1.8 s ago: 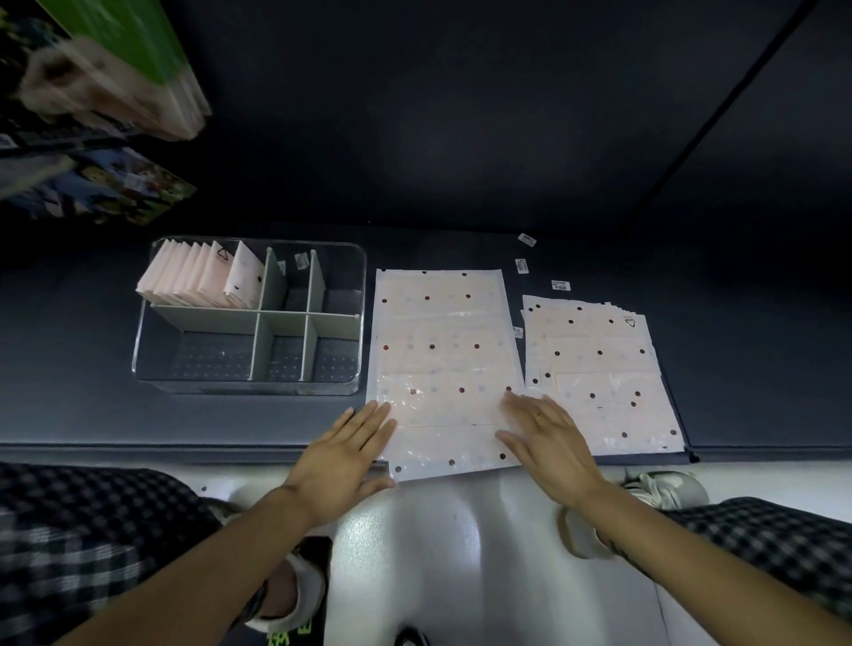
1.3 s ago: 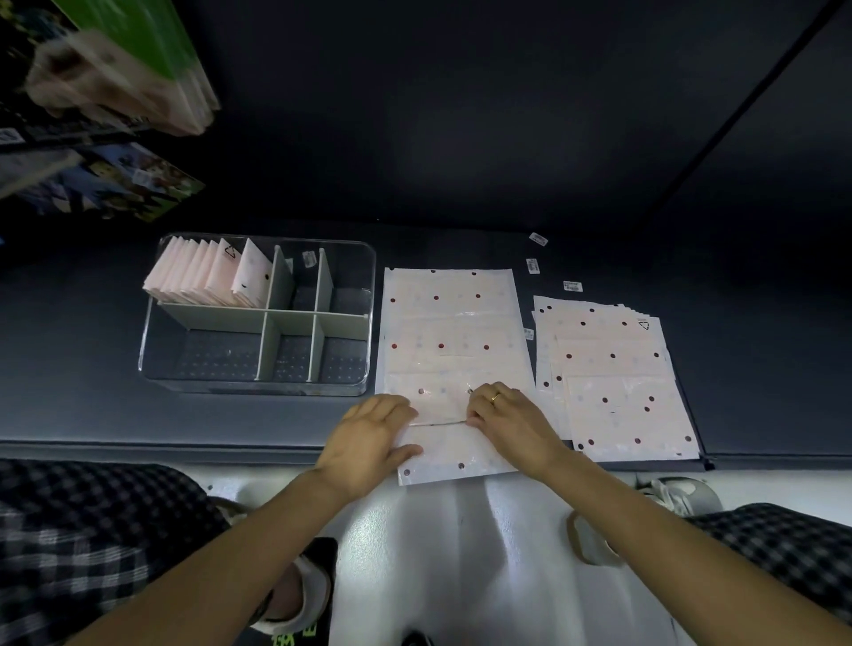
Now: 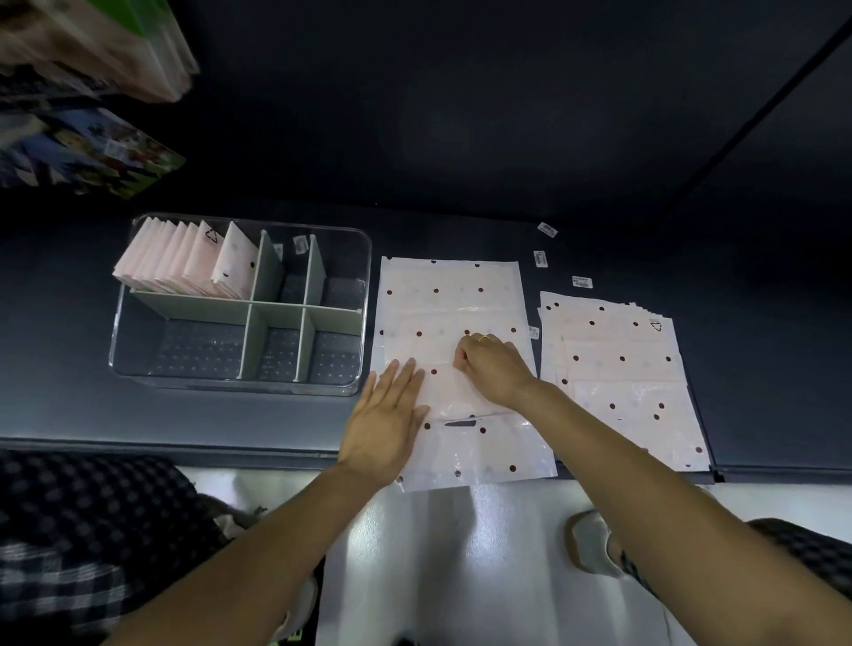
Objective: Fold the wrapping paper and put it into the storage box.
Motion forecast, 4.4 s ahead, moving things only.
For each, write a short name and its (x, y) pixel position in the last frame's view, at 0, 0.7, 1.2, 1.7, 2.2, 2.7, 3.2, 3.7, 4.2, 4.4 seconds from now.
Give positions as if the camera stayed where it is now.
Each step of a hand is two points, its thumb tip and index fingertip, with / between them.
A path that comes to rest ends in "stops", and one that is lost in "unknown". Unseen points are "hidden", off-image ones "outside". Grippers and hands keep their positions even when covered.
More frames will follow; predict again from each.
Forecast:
pink polka-dot wrapping bag: (450, 392) (455, 393) (472, 392) (475, 369) (481, 393) (470, 423) (422, 410) (322, 288) (251, 249) (243, 248)
left hand: (425, 402)/(419, 359) (432, 413)/(418, 364) (476, 413)/(451, 375) (467, 348)/(483, 361) (428, 379)/(441, 382) (435, 352)/(456, 381) (421, 365)/(428, 379) (255, 269)/(260, 260) (202, 280)/(205, 267) (212, 288)/(215, 261)
right hand: (471, 356)/(461, 362) (476, 407)/(496, 358) (515, 378)/(493, 365) (488, 349)/(469, 359) (495, 381)/(483, 378) (505, 378)/(514, 394) (434, 382)/(441, 414) (345, 287)/(356, 295) (275, 248)/(265, 247) (251, 251)/(256, 248)

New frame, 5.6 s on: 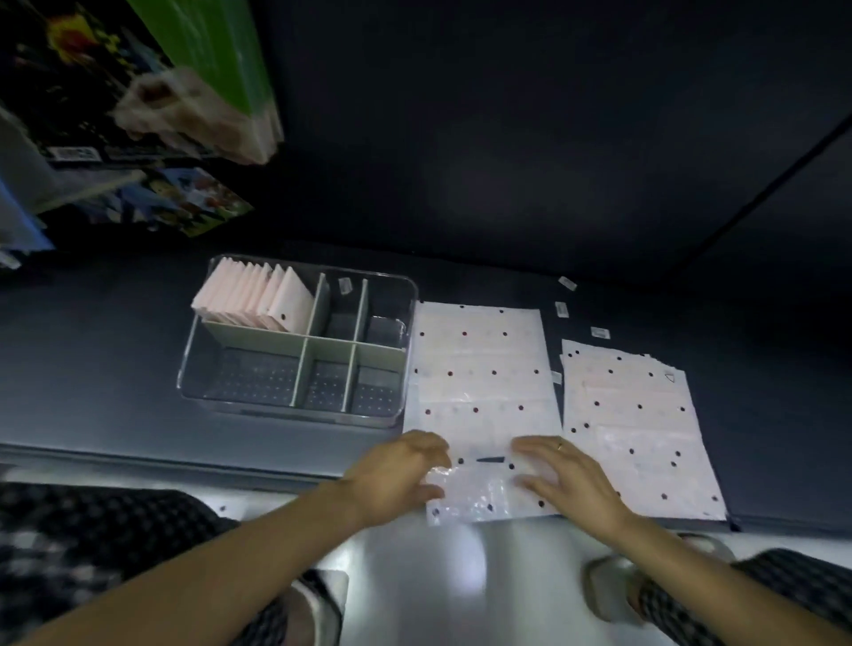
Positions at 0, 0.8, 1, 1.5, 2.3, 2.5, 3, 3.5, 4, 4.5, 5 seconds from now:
pink polka-dot wrapping bag: (482, 406) (592, 474) (574, 438) (516, 421) (525, 439) (526, 428) (536, 449) (503, 442) (513, 453) (542, 488) (581, 493)
left hand: (447, 483)/(455, 446) (459, 422)/(479, 392) (468, 440)/(490, 401) (491, 524)/(473, 472) (460, 482)/(449, 458) (471, 492)/(464, 435) (466, 463)/(461, 412) (489, 524)/(491, 463) (458, 458)/(452, 453) (483, 429)/(497, 430) (499, 397)/(530, 417)
right hand: (515, 478)/(511, 443) (556, 438)/(571, 445) (533, 370)/(535, 371) (481, 489)/(479, 447) (525, 476)/(531, 476) (521, 465)/(522, 459) (512, 408)/(506, 388) (484, 446)/(480, 413) (494, 435)/(501, 430) (516, 417)/(491, 423) (543, 405)/(514, 394)

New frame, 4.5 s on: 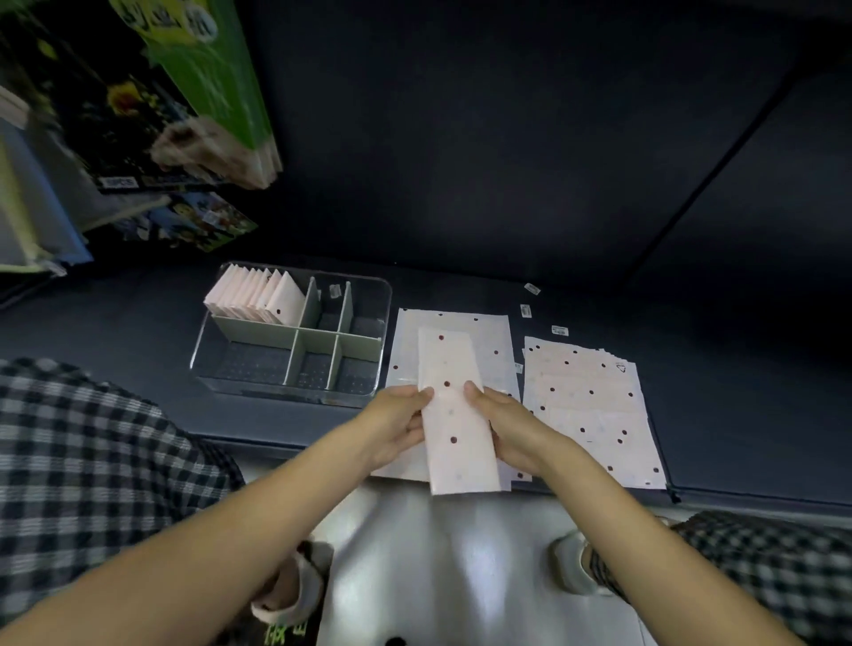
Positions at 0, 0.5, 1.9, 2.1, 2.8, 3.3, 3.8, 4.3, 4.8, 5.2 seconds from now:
pink polka-dot wrapping bag: (455, 412) (453, 379) (416, 387) (408, 385) (316, 285) (293, 288) (285, 296) stops
pink polka-dot wrapping bag: (494, 366) (494, 366) (494, 366) (494, 366) (494, 366) (494, 366) (494, 366) (494, 366) (455, 389) (472, 398)
left hand: (434, 393)/(447, 394) (434, 355)/(457, 368) (430, 354)/(432, 373) (403, 371)/(406, 367) (280, 313)/(278, 314) (277, 323)/(279, 314) (270, 307)/(271, 311) (369, 374)/(372, 369) (406, 485)/(442, 419) (434, 450)/(426, 463)
right hand: (462, 383)/(445, 392) (465, 357)/(446, 352) (421, 375)/(413, 370) (414, 371)/(429, 402) (322, 286)/(325, 277) (280, 290)/(287, 307) (274, 278)/(290, 311) (457, 389)/(459, 375) (484, 491)/(474, 424) (501, 444)/(518, 464)

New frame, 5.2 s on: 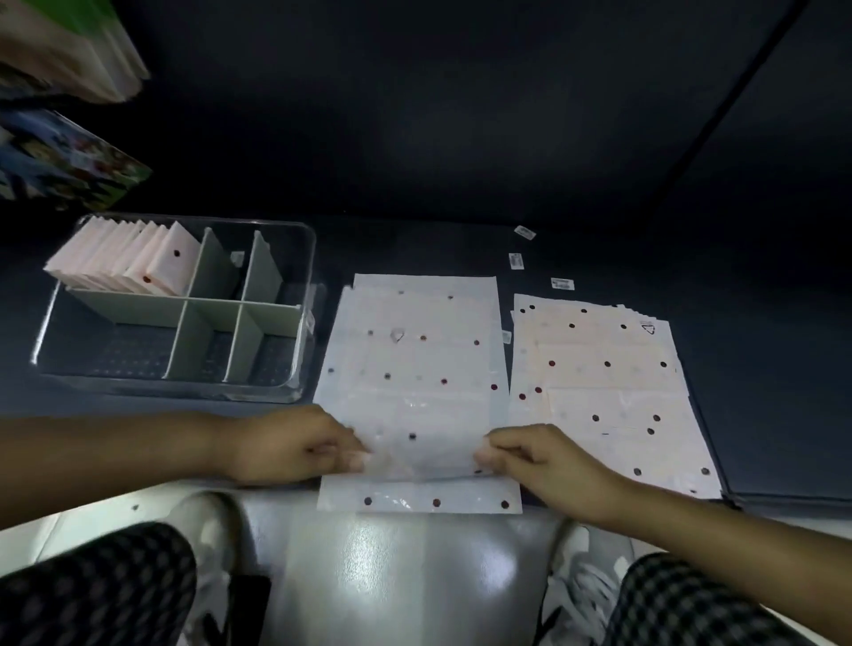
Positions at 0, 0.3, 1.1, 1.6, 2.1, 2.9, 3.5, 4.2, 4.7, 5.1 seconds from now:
pink polka-dot wrapping bag: (417, 386) (417, 378) (409, 359) (414, 357) (412, 353) (416, 352) (405, 352) (405, 362) (402, 344) (400, 338)
left hand: (370, 465)/(363, 483) (378, 323)/(396, 285) (416, 460)/(423, 404) (396, 408)/(394, 406) (398, 404)/(401, 388) (417, 414)/(405, 350) (422, 416)/(412, 365) (419, 382)/(411, 383) (384, 321)/(407, 321) (389, 338)/(388, 313)
right hand: (472, 450)/(500, 478) (497, 333)/(511, 363) (452, 439)/(443, 372) (476, 402)/(469, 380) (461, 392)/(461, 384) (472, 338)/(490, 302) (434, 369)/(430, 322) (445, 346)/(440, 331) (415, 354)/(413, 299) (421, 333)/(409, 312)

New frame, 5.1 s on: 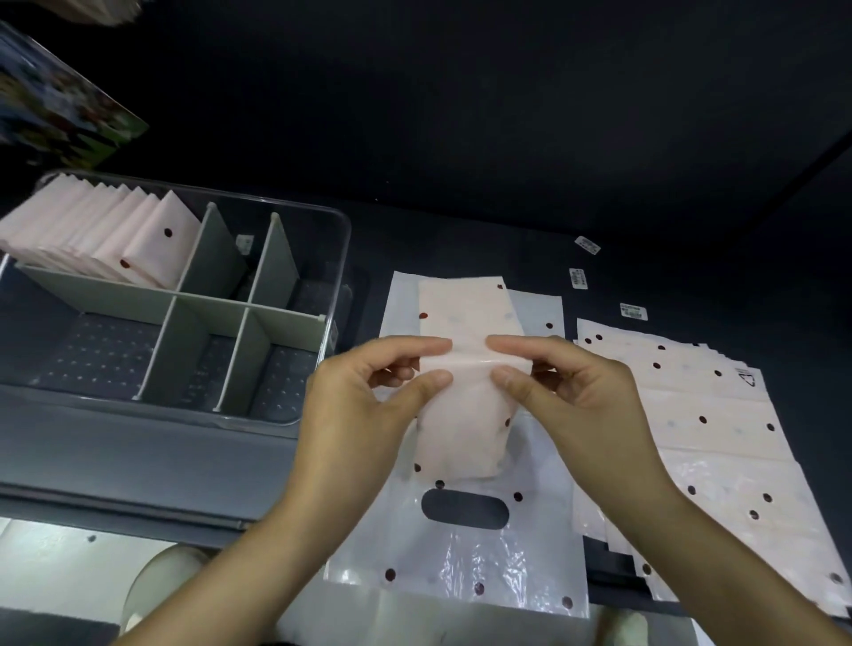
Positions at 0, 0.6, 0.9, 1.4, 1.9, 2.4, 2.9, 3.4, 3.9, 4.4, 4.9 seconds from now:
pink polka-dot wrapping bag: (466, 380) (369, 352) (243, 246) (175, 220) (161, 247) stops
pink polka-dot wrapping bag: (473, 486) (473, 486) (473, 486) (473, 486) (473, 486) (434, 409) (466, 410) (475, 395) (481, 392) (476, 392) (471, 392)
left hand: (448, 377)/(455, 346) (353, 332)/(358, 325) (184, 261)/(184, 239) (149, 293)/(122, 252) (128, 285)/(113, 250) (405, 625)/(430, 490) (405, 468)/(438, 456) (439, 339)/(438, 355) (444, 348)/(453, 288) (458, 518)/(469, 445) (458, 524)/(465, 445)
right hand: (491, 373)/(483, 347) (394, 321)/(381, 287) (256, 225)/(268, 228) (186, 194)/(188, 195) (122, 219)/(170, 262) (477, 456)/(468, 439) (552, 544)/(493, 476) (543, 460)/(527, 370) (542, 363)/(546, 318) (554, 384)/(578, 325) (488, 522)/(502, 444)

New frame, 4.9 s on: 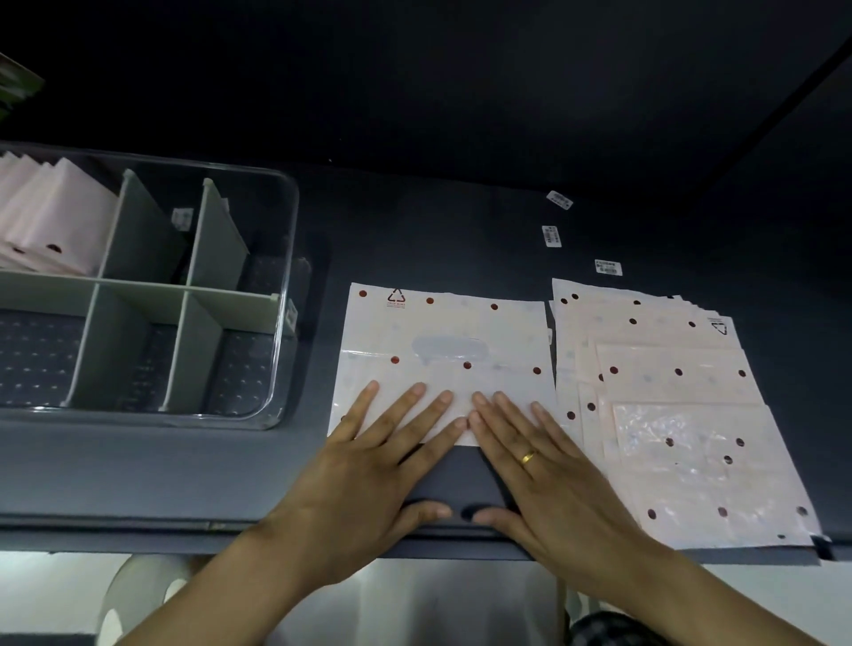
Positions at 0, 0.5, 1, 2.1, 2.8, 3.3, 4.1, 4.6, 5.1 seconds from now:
pink polka-dot wrapping bag: (446, 365) (443, 365) (442, 367) (440, 356) (443, 361) (442, 379) (435, 342) (430, 346) (429, 346)
left hand: (440, 500)/(444, 418) (407, 482)/(413, 424) (389, 427)/(390, 420) (464, 455)/(446, 382) (452, 446)/(437, 400) (403, 417)/(420, 395) (403, 382)/(392, 394) (454, 417)/(436, 342) (449, 420)/(452, 337)
right hand: (470, 496)/(481, 415) (513, 449)/(518, 417) (532, 416)/(535, 418) (459, 378)/(465, 313) (499, 356)/(504, 342) (488, 374)/(500, 430) (450, 341)/(470, 366) (444, 338)/(465, 363) (477, 400)/(467, 393)

